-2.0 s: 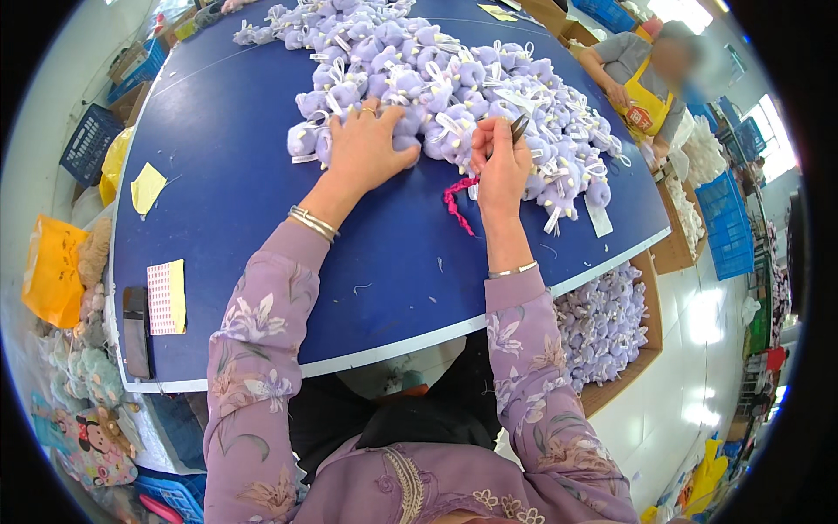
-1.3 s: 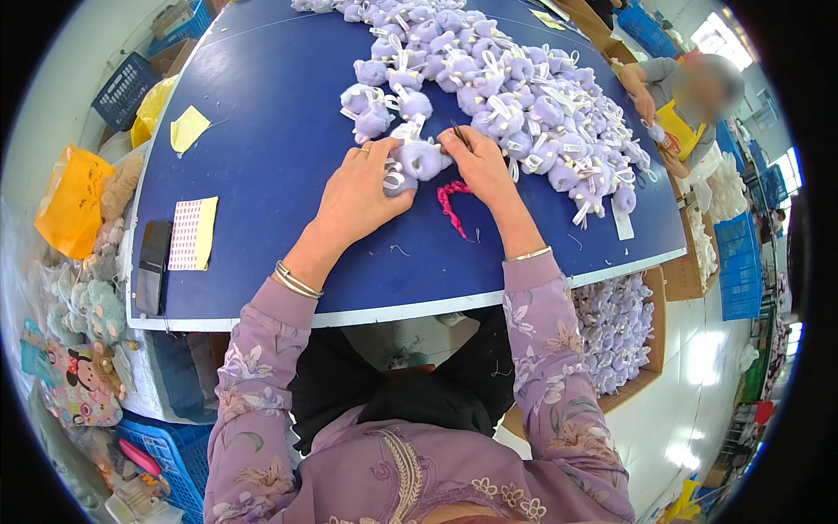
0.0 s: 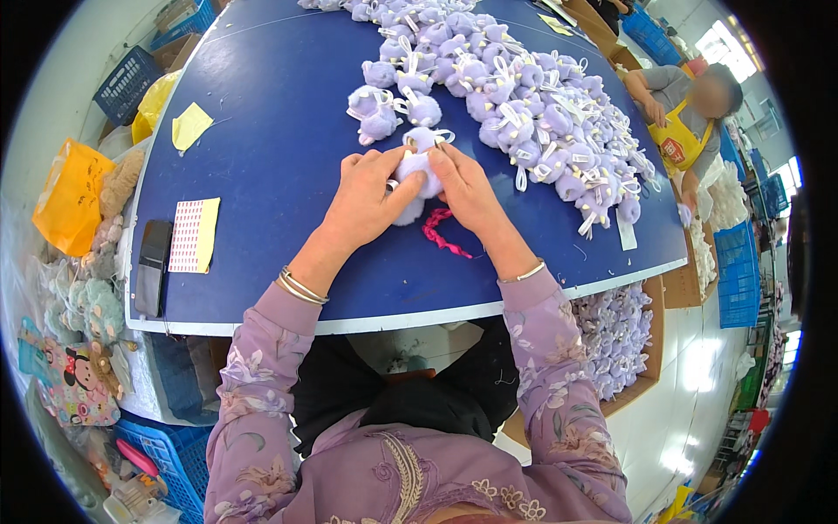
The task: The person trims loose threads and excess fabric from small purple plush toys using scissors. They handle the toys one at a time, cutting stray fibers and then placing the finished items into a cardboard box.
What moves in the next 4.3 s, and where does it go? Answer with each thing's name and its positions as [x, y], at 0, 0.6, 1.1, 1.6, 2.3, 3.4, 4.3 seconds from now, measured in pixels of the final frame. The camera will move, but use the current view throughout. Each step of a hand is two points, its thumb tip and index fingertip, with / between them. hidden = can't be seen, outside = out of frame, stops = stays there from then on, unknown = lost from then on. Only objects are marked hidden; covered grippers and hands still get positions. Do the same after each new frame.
small thread snips with pink cord: hidden hidden [458, 150] [443, 167] hidden [426, 162] [486, 156]
small purple plush toy: [419, 174] [519, 123] hidden hidden hidden hidden hidden
small purple plush toy: [407, 208] [407, 208] [416, 194] [426, 181] [562, 131] hidden hidden
small purple plush toy: [375, 183] [384, 204] [397, 192] [388, 190] [383, 176] [400, 179] [451, 159]
left hand: [418, 181]/[412, 155] [404, 163]/[393, 127] [411, 213]/[409, 181] [405, 182]/[407, 171] [382, 155]/[400, 141] [359, 130]/[391, 149] [398, 134]/[418, 136]
right hand: [432, 153]/[423, 164] [542, 126]/[525, 140] [440, 159]/[437, 163] [421, 201]/[423, 162] [575, 161]/[538, 137] [410, 181]/[408, 193] [477, 160]/[474, 165]

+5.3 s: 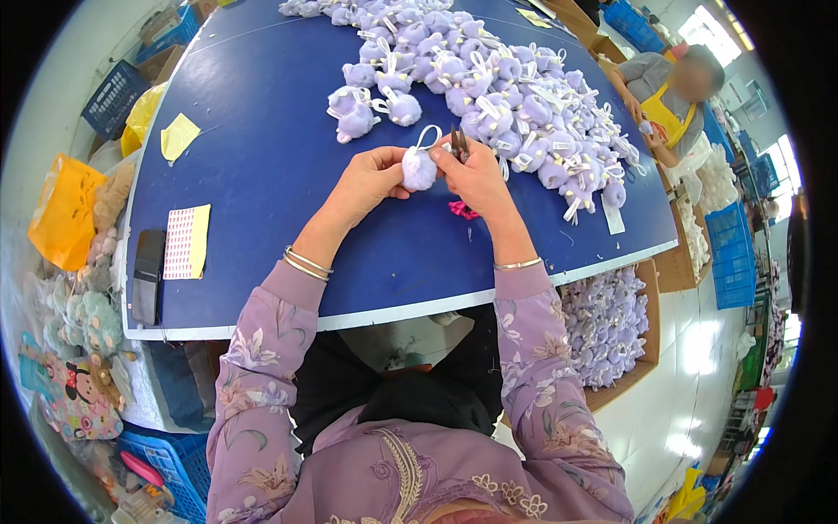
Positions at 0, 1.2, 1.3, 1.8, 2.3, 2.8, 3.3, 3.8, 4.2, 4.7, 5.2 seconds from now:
small thread snips with pink cord: [460, 145] [466, 146] [467, 145] [456, 155] [451, 159] [438, 169] [444, 171] [510, 123] [467, 120] [425, 119] [408, 134]
small purple plush toy: [418, 169] [426, 146] [428, 146] [419, 156] [419, 159] [414, 161] [424, 167] hidden hidden hidden hidden
small purple plush toy: [403, 109] [403, 109] [403, 109] [403, 109] [403, 109] [403, 109] [403, 109] [403, 109] [403, 109] [394, 121] [366, 151]
small purple plush toy: [355, 122] [355, 122] [355, 122] [355, 122] [355, 122] [355, 122] [355, 122] [356, 108] [354, 137] [353, 178] [352, 225]
small purple plush toy: [344, 103] [344, 103] [344, 103] [344, 103] [344, 103] [344, 103] [344, 103] [348, 97] [384, 169] [363, 173] [373, 196]
left hand: [414, 165]/[420, 157] [410, 147]/[408, 148] [414, 150]/[410, 153] [404, 145]/[405, 152] [410, 153]/[405, 160] [404, 150]/[402, 159] [415, 156]/[417, 162] [365, 107]/[345, 81] [388, 177]/[386, 161] [364, 180]/[361, 157] [376, 156]/[376, 150]
right hand: [434, 154]/[434, 158] [436, 156]/[438, 159] [435, 159]/[438, 161] [426, 169]/[435, 173] [427, 168]/[437, 176] [421, 173]/[434, 183] [433, 175]/[435, 181] [513, 94]/[492, 103] [415, 134]/[423, 105] [407, 133]/[415, 126] [391, 144]/[389, 146]

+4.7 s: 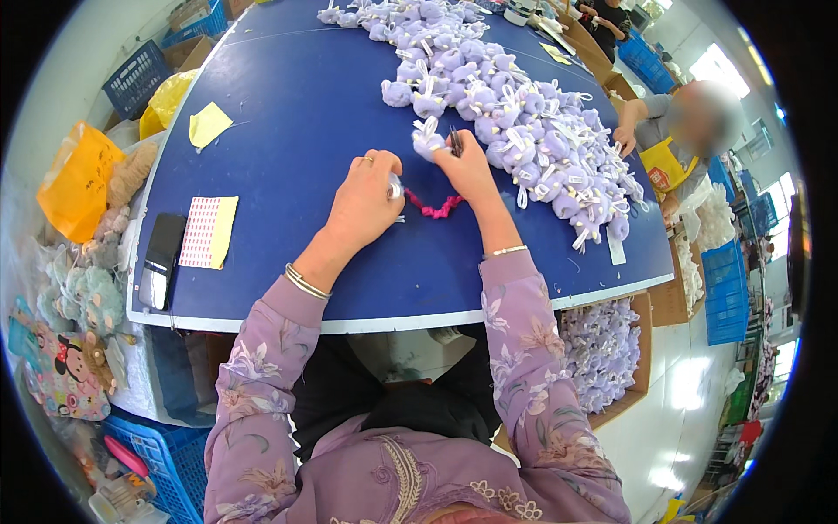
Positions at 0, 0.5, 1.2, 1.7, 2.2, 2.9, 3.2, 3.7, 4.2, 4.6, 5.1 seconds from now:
small thread snips with pink cord: [456, 143] [442, 156] [451, 151] [475, 170] [439, 179] [456, 173] [471, 161] [461, 167] [456, 168] [450, 176] [449, 177]
small purple plush toy: [428, 141] [403, 166] [408, 171] hidden hidden hidden hidden hidden hidden hidden hidden
small purple plush toy: [386, 191] [382, 235] [381, 237] [374, 210] [406, 181] [425, 173] [433, 174] [428, 184] [420, 176] [422, 184] [426, 177]
small purple plush toy: [394, 187] [402, 210] [400, 212] [382, 179] [380, 173] [394, 194] stops
left hand: [395, 194]/[394, 171] [412, 172]/[410, 167] [396, 152]/[408, 173] [344, 125]/[375, 145] [371, 137]/[387, 143] [421, 184]/[419, 172] [424, 194]/[420, 188] [413, 191]/[413, 192] [405, 181]/[407, 184] [407, 189]/[410, 193] [413, 183]/[411, 187]
right hand: [437, 154]/[445, 148] [426, 163]/[422, 165] [426, 158]/[427, 159] [449, 184]/[443, 166] [407, 189]/[412, 177] [448, 155]/[443, 176] [446, 157]/[442, 163] [435, 174]/[437, 180] [432, 177]/[435, 179] [423, 188]/[426, 191] [425, 187]/[426, 184]

